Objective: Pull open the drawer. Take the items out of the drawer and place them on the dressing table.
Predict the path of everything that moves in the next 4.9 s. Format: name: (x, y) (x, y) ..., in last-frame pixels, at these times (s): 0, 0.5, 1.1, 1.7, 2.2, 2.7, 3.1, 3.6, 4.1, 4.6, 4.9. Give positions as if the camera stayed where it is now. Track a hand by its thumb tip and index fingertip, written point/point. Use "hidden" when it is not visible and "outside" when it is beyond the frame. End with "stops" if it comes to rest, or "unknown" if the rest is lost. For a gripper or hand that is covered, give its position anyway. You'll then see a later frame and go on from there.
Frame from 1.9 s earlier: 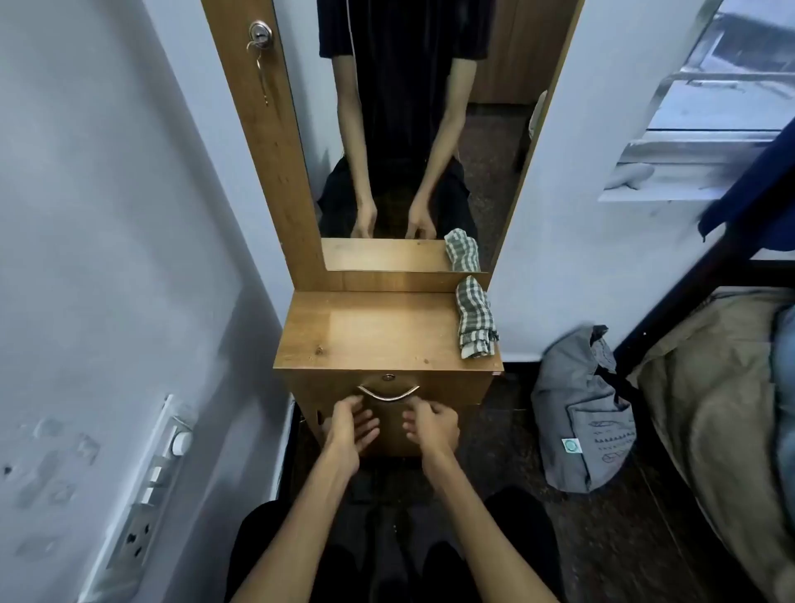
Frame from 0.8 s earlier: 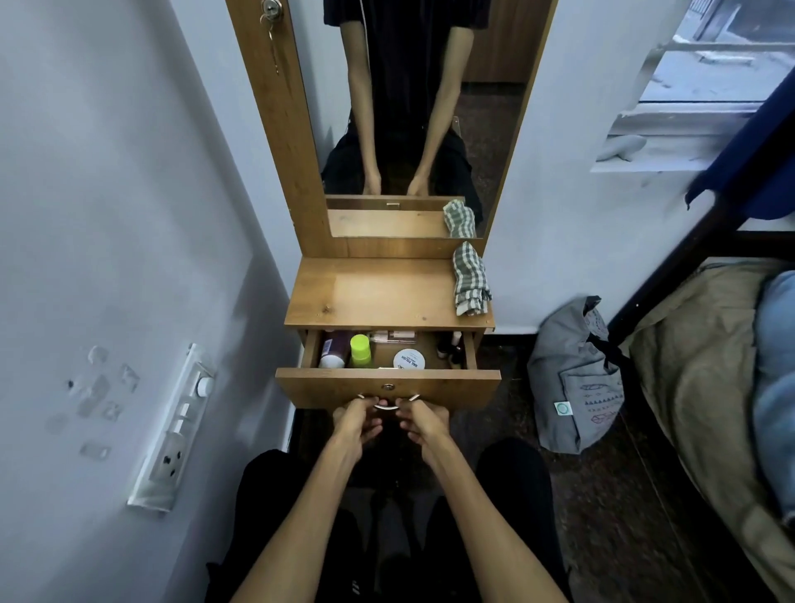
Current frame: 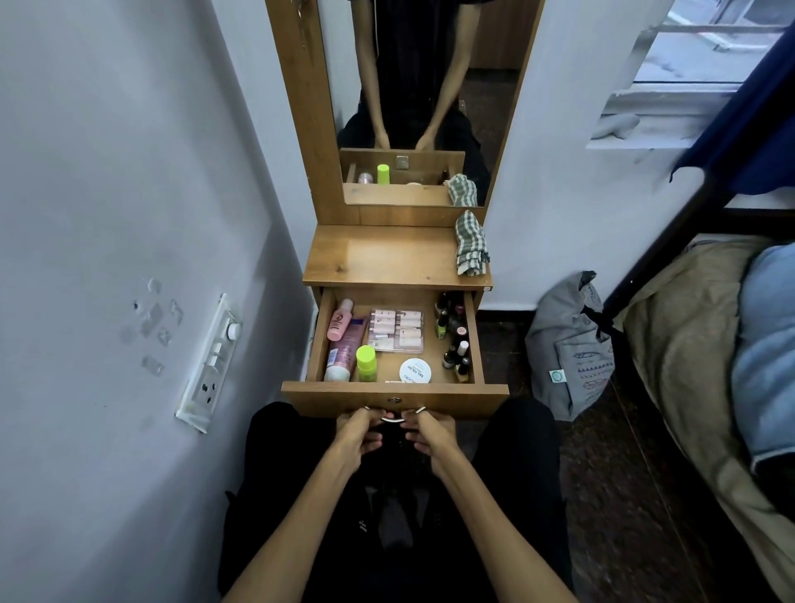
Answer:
lime green bottle: (366, 363) (366, 363) (366, 363) (364, 368) (365, 369) (366, 349) (339, 227) (331, 217) (327, 212) stops
left hand: (384, 414)/(385, 414) (383, 428)/(385, 427) (360, 419)/(363, 421) (380, 380)/(366, 353) (371, 379)/(370, 352) (367, 354)/(368, 332) (344, 223)/(330, 209) (337, 213)/(323, 200) (336, 210)/(318, 195) (349, 265)/(349, 265) (390, 354)/(374, 339)
right hand: (409, 416)/(402, 415) (406, 428)/(402, 429) (399, 422)/(397, 439) (391, 369)/(389, 368) (389, 372)/(390, 371) (390, 367)/(392, 370) (387, 362)/(392, 367) (388, 360)/(394, 367) (389, 358)/(395, 366) (393, 360)/(398, 364) (395, 356)/(419, 347)

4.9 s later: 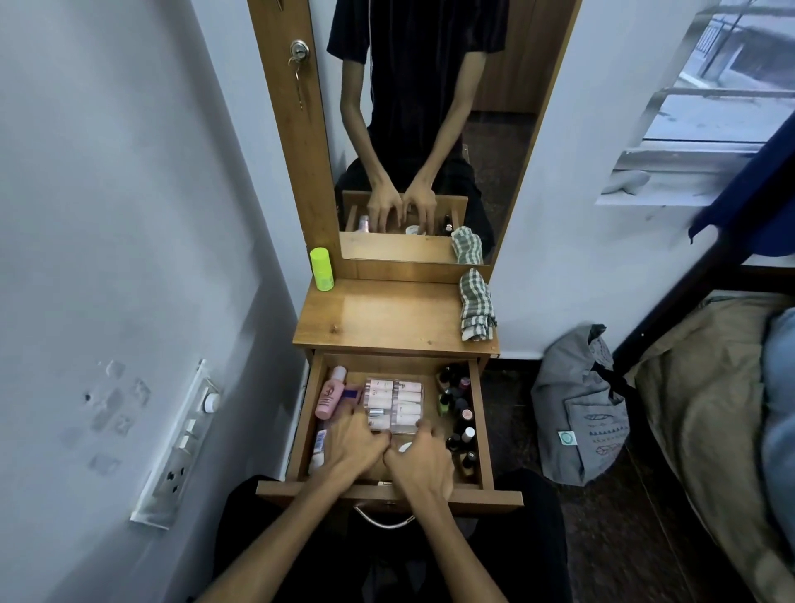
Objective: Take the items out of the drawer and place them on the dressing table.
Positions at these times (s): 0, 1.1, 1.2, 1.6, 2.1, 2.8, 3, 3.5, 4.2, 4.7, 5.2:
clear plastic case with pink contents: (393, 405) (388, 394) (386, 391) (376, 343) (383, 297) stops
small pink bottle: (330, 393) (330, 393) (330, 393) (330, 393) (330, 393) (330, 393) (330, 393) (334, 386) (349, 397) (323, 337) (346, 301)
left hand: (386, 430)/(369, 409) (364, 399)/(362, 391) (358, 399)/(355, 389) (341, 356)/(338, 344) (357, 303)/(351, 299) (366, 306)/(363, 295) (367, 310)/(361, 295) (343, 406)/(326, 396) (348, 418)/(337, 411) (331, 349)/(321, 345) (352, 313)/(339, 316)
right hand: (391, 436)/(418, 422) (391, 440)/(411, 411) (397, 439)/(415, 409) (397, 435)/(413, 412) (396, 434)/(408, 411) (393, 435)/(404, 416) (394, 434)/(405, 417) (389, 437)/(392, 433) stops

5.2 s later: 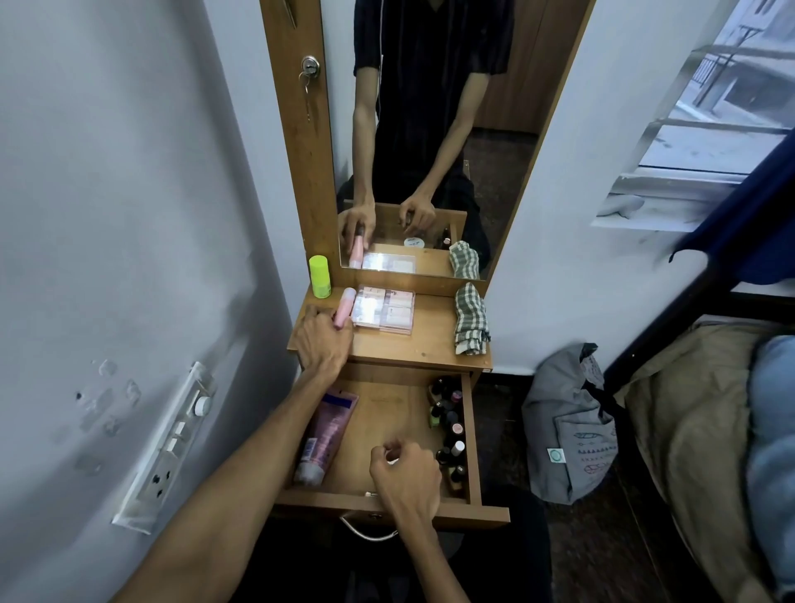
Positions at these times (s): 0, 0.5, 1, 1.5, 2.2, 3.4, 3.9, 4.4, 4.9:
pink lotion tube: (324, 439) (324, 439) (331, 425) (348, 426) (311, 294) (310, 277) stops
left hand: (348, 323)/(335, 325) (336, 332)/(326, 314) (338, 445)/(307, 435) (343, 454)/(319, 436) (325, 325)/(308, 309) (316, 350)/(318, 344) (409, 432)/(413, 427) (430, 386)/(448, 365) (437, 383)/(445, 366)
right hand: (377, 444)/(381, 444) (380, 445)/(383, 447) (376, 447)/(379, 451) (378, 447)/(381, 451) (378, 446)/(379, 448) (402, 441)/(398, 440) (432, 414)/(446, 404) (440, 408)/(442, 404) (443, 402)/(450, 398)

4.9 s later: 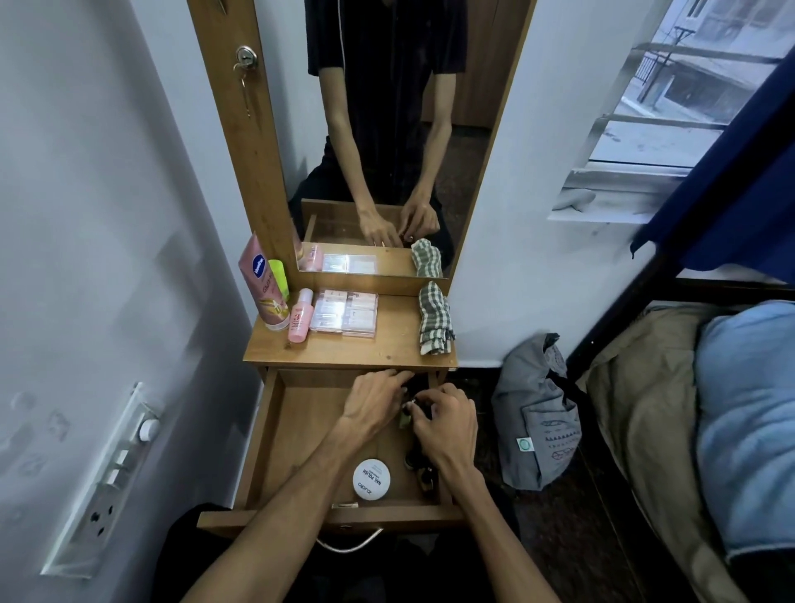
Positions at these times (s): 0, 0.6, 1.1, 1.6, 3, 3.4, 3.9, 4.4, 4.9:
pale nail polish with black cap: hidden (396, 389) (384, 305) (384, 296) stops
green nail polish with black cap: (406, 416) (411, 390) (411, 309) (397, 299) stops
blue nail polish with black cap: hidden (413, 457) (413, 457) (413, 457) (413, 457) (411, 454) (407, 451) (382, 429) (389, 334)
yellow nail polish with black cap: (427, 479) (427, 479) (427, 479) (427, 479) (427, 479) (427, 479) (425, 473) (413, 446) (409, 306)
left hand: (403, 385)/(411, 368) (398, 386)/(392, 381) (387, 289)/(378, 292) (392, 273)/(380, 280) (406, 389)/(401, 389) (404, 453)/(413, 446) (416, 459)/(421, 444) (380, 421)/(379, 415) (389, 324)/(384, 321)
right hand: (410, 405)/(417, 400) (421, 376)/(427, 372) (415, 289)/(419, 290) (399, 280)/(401, 283) (423, 370)/(418, 370) (430, 434)/(433, 434) (425, 470)/(423, 460) (423, 432)/(421, 427) (418, 295)/(415, 294)

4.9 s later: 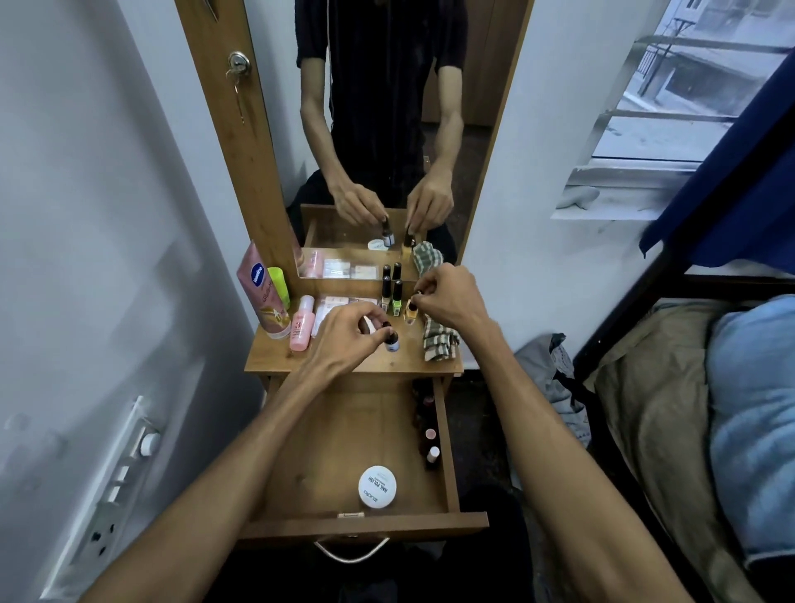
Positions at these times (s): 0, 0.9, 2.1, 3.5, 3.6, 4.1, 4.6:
blue nail polish with black cap: (391, 341) (410, 310) (417, 304) stops
yellow nail polish with black cap: (411, 311) (417, 294) (408, 297) (408, 297) (408, 297) (408, 297) hidden
black lipstick with pink top: (429, 439) (429, 439) (429, 439) (407, 438) (401, 421) (385, 314) (387, 302)
dark nail polish with white cap: (432, 458) (432, 458) (432, 458) (436, 454) (436, 454) (428, 389) (401, 301)
left hand: (390, 331)/(385, 327) (412, 299)/(406, 296) (402, 349)/(402, 349) (410, 438)/(405, 428) (402, 421)/(396, 411) (386, 314)/(383, 305) (386, 302)/(385, 292)
right hand: (420, 299)/(417, 299) (427, 298)/(416, 289) (422, 300)/(421, 289) (437, 455)/(432, 443) (439, 452)/(434, 443) (430, 385)/(431, 381) (408, 299)/(401, 296)

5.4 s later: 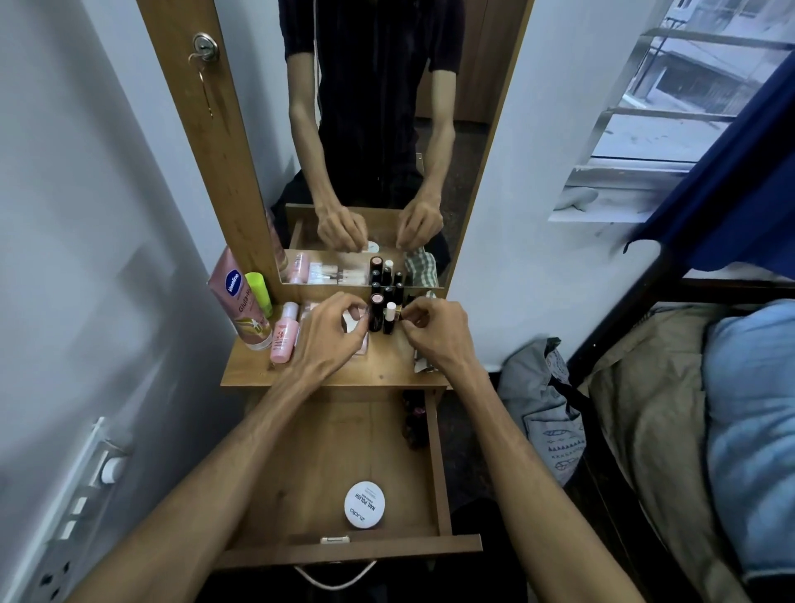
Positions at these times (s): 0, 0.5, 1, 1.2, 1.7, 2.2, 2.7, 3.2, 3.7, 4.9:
nail polish with grey cap: hidden hidden (409, 428) (410, 427) (386, 414) (396, 323) (400, 323) (405, 321) (410, 327) (410, 327)
dark nail polish with black cap: hidden hidden (423, 437) (424, 438) (416, 375) (409, 307) (403, 309) stops
brown nail polish with black cap: hidden hidden hidden hidden hidden (412, 401) (412, 401) (412, 401) (412, 401) (396, 421)
left hand: (363, 319)/(365, 311) (399, 421)/(402, 409) (407, 432)/(411, 413) (408, 433)/(412, 414) (391, 419)/(382, 411) (401, 330)/(396, 319) (402, 327)/(397, 315) (406, 329)/(397, 311) (397, 392)/(398, 388) (391, 438)/(397, 415)
right hand: (409, 325)/(403, 319) (414, 417)/(414, 409) (415, 439)/(422, 432) (416, 436)/(425, 438) (413, 374)/(429, 370) (410, 311)/(415, 312) (412, 318)/(407, 313) (435, 330)/(423, 322) (429, 401)/(424, 396) (425, 423)/(433, 422)

